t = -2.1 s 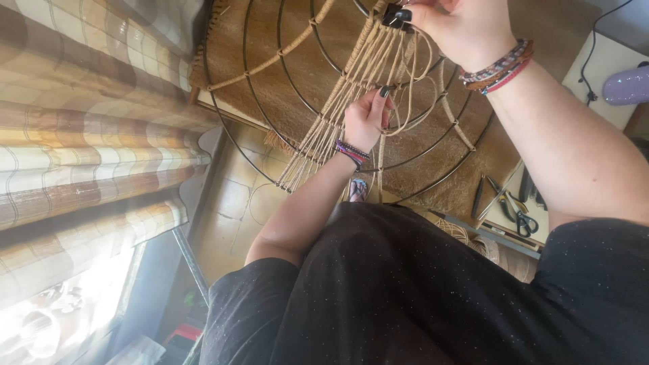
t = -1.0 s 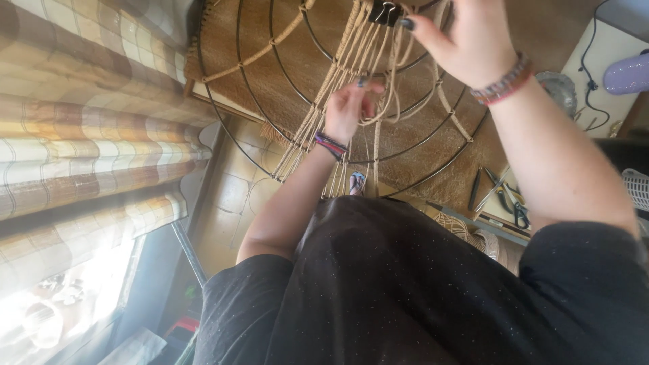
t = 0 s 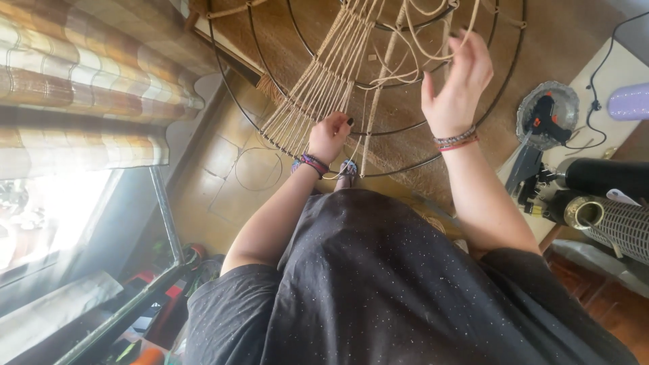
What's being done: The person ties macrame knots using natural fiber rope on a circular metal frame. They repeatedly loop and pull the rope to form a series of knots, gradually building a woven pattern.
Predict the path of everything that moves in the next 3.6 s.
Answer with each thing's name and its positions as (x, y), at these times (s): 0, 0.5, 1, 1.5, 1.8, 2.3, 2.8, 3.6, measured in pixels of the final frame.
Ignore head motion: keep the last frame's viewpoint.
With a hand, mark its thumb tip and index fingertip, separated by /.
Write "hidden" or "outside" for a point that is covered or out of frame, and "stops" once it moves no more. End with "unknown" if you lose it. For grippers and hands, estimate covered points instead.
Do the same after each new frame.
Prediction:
long natural fiber rope strand: (390, 79) (387, 113) (326, 187) (321, 199) (312, 250) (309, 226) (324, 213) (346, 190)
left hand: (349, 125)/(350, 120) (383, 145)/(390, 159) (321, 199)/(332, 209) (294, 215)/(314, 215) (275, 207)/(286, 204) (287, 208)/(307, 208) (302, 215)/(321, 217) (306, 159)/(322, 164)
right hand: (427, 71)/(441, 47) (392, 161)/(380, 164) (315, 227)/(308, 222) (303, 231)/(295, 226) (313, 240)/(310, 237) (292, 248)/(286, 243) (301, 236)/(290, 225) (313, 211)/(307, 210)

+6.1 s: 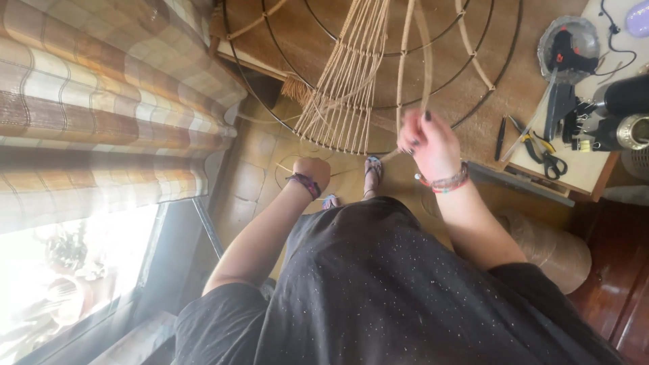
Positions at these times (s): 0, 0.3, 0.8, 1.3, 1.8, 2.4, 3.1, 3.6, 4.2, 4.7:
long natural fiber rope strand: (396, 152) (385, 153) (381, 159) (383, 156) (401, 128) (467, 20) outside outside outside outside
left hand: (340, 180)/(333, 176) (342, 173)/(346, 174) (334, 159)/(337, 162) (355, 132)/(370, 137) (362, 144)/(372, 151) (343, 122)/(348, 118) (441, 36)/(457, 29) (431, 83)/(426, 91) outside (500, 24)/(511, 12)
right hand: (406, 133)/(394, 128) (381, 164)/(376, 167) (400, 139)/(390, 145) (378, 177)/(368, 180) (387, 152)/(374, 148) (476, 30)/(474, 19) outside (505, 3)/(461, 18) outside outside

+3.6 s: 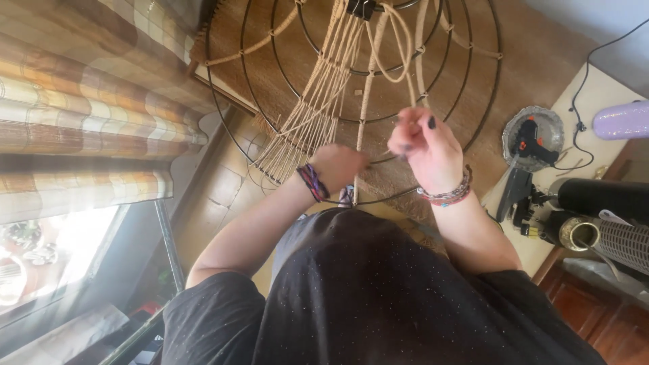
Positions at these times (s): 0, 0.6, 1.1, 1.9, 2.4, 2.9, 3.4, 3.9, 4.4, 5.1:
long natural fiber rope strand: (411, 96) (418, 89) (436, 88) (456, 143) (478, 73) (390, 90) (412, 103) (403, 105) (386, 118) (396, 142)
left hand: (369, 168)/(364, 172) (381, 86)/(392, 77) (418, 147)/(430, 139) (375, 153)/(389, 152) (390, 44)/(393, 29) (381, 114)/(380, 111) (326, 101)/(325, 87) (325, 120)/(327, 128) (295, 122)/(303, 118) (365, 179)/(364, 175)
right hand: (431, 124)/(395, 123) (442, 114)/(425, 118) (478, 96)/(433, 105) (529, 113)/(500, 128) (451, 105)/(464, 94) (409, 25)/(392, 41) outside/(412, 6) outside/(413, 8) (422, 6)/(409, 15) (412, 111)/(397, 105)

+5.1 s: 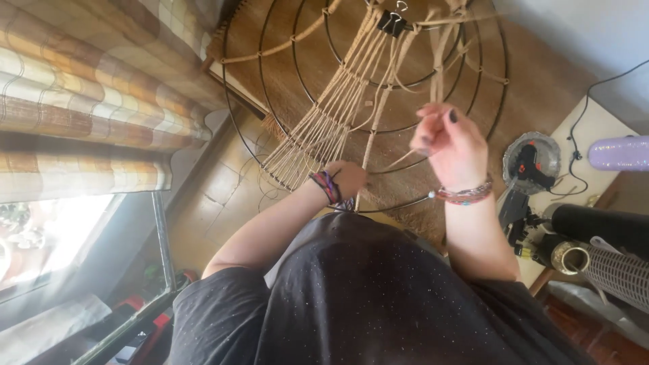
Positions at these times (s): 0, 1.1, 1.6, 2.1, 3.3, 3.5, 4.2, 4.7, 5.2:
long natural fiber rope strand: (408, 155) (409, 124) (376, 149) (390, 173) (361, 190) (366, 191) (364, 197) (357, 189) (370, 191)
left hand: (372, 188)/(371, 184) (402, 124)/(419, 134) (369, 158)/(388, 173) (341, 217)/(345, 213) (355, 188)/(371, 203) (335, 219)/(338, 221) (331, 217)/(341, 225) (350, 189)/(365, 195) (333, 201)/(342, 206)
right hand: (430, 127)/(415, 120) (386, 177)/(378, 178) (369, 204)/(363, 205) (392, 201)/(380, 174) (353, 221)/(348, 210) (378, 199)/(361, 187) (377, 202)/(357, 194) (348, 224)/(340, 218) (362, 211)/(351, 199)

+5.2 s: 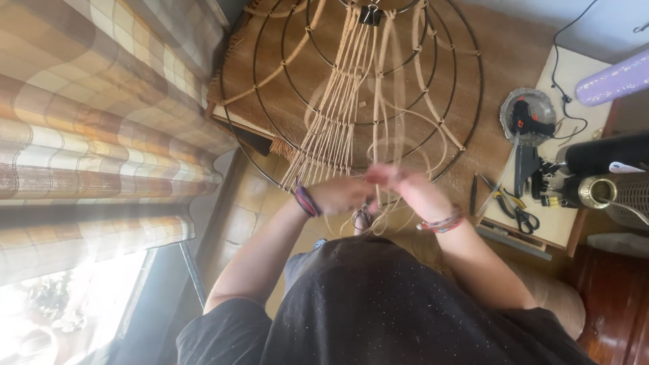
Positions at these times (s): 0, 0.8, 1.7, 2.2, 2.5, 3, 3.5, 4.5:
long natural fiber rope strand: (390, 167) (375, 160) (353, 84) (352, 94) (362, 97) (357, 92) (356, 115) (362, 84)
black binder clip: (370, 15) (370, 15) (361, 15) (386, 10) (401, 7) stops
left hand: (358, 187)/(368, 190) (313, 147)/(326, 152) (349, 98)/(360, 103) (347, 108)/(354, 103) (349, 124)/(356, 105) (348, 119)/(357, 96) (346, 132)/(352, 130) (361, 122)/(359, 94)
right hand: (389, 185)/(375, 178) (402, 144)/(394, 142) (365, 5)/outside unknown

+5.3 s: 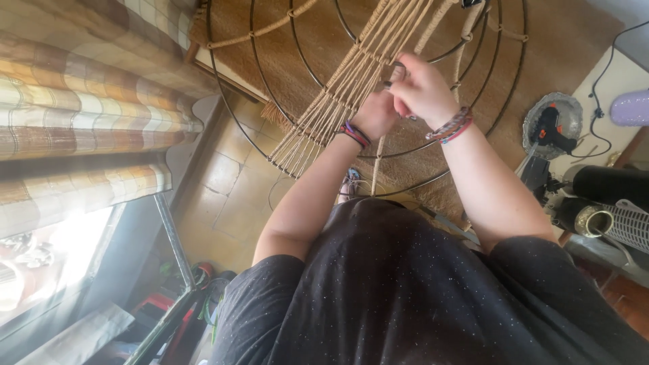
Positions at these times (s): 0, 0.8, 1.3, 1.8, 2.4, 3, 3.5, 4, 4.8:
long natural fiber rope strand: (390, 81) (372, 168) (379, 200) (376, 184) (358, 189) (386, 174) (408, 158) (377, 186) (405, 151)
left hand: (399, 102)/(401, 98) (358, 141)/(382, 132) (365, 159)/(381, 174) (369, 176)/(359, 177) (360, 173)/(363, 191) (368, 184)/(351, 182) (360, 178)/(348, 178) (361, 174)/(359, 178) (362, 175)/(353, 178)
right hand: (394, 79)/(386, 62) (365, 197)/(356, 202) (387, 226)/(385, 227) (389, 182)/(379, 190) (369, 228)/(365, 234) (383, 195)/(375, 181) (391, 184)/(385, 174) (381, 207)/(380, 209) (404, 182)/(393, 180)

